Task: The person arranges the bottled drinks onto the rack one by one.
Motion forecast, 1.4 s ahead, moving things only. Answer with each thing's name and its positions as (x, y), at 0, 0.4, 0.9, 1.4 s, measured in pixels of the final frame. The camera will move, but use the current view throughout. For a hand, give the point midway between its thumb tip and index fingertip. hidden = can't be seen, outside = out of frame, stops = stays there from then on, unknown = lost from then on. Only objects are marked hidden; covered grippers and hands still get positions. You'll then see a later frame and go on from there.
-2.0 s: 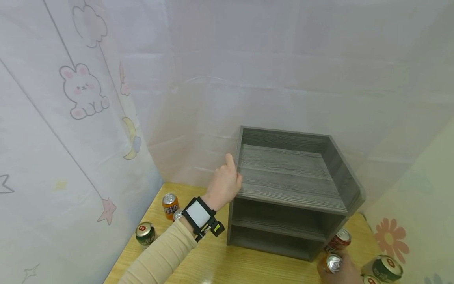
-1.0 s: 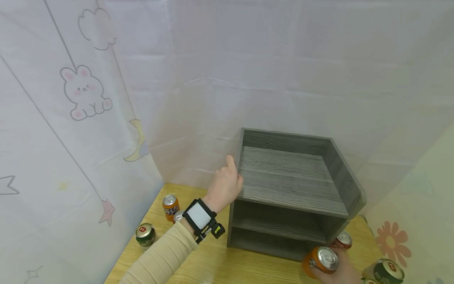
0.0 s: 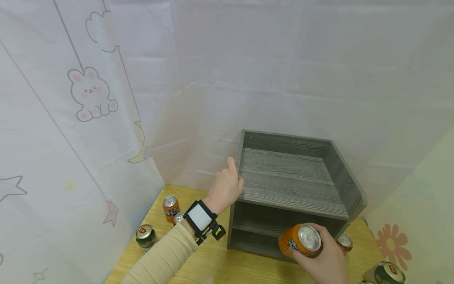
orange Fanta can: (300, 241) (295, 227) (288, 204) (279, 183)
right hand: (302, 239) (297, 225) (293, 201) (286, 181)

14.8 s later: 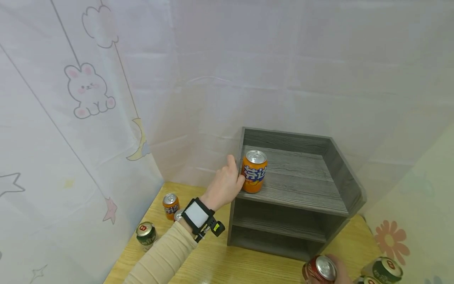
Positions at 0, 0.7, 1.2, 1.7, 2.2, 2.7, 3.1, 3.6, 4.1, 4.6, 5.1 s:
red cola can: hidden (313, 254) (302, 240) (287, 231) (270, 223) (261, 220) (258, 215) (255, 212) (251, 211) (249, 209) (247, 209)

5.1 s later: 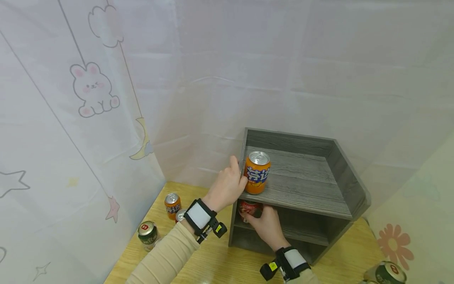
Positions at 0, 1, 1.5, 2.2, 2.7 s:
right hand: (253, 207) (254, 204) (254, 210) (268, 216) (277, 222)

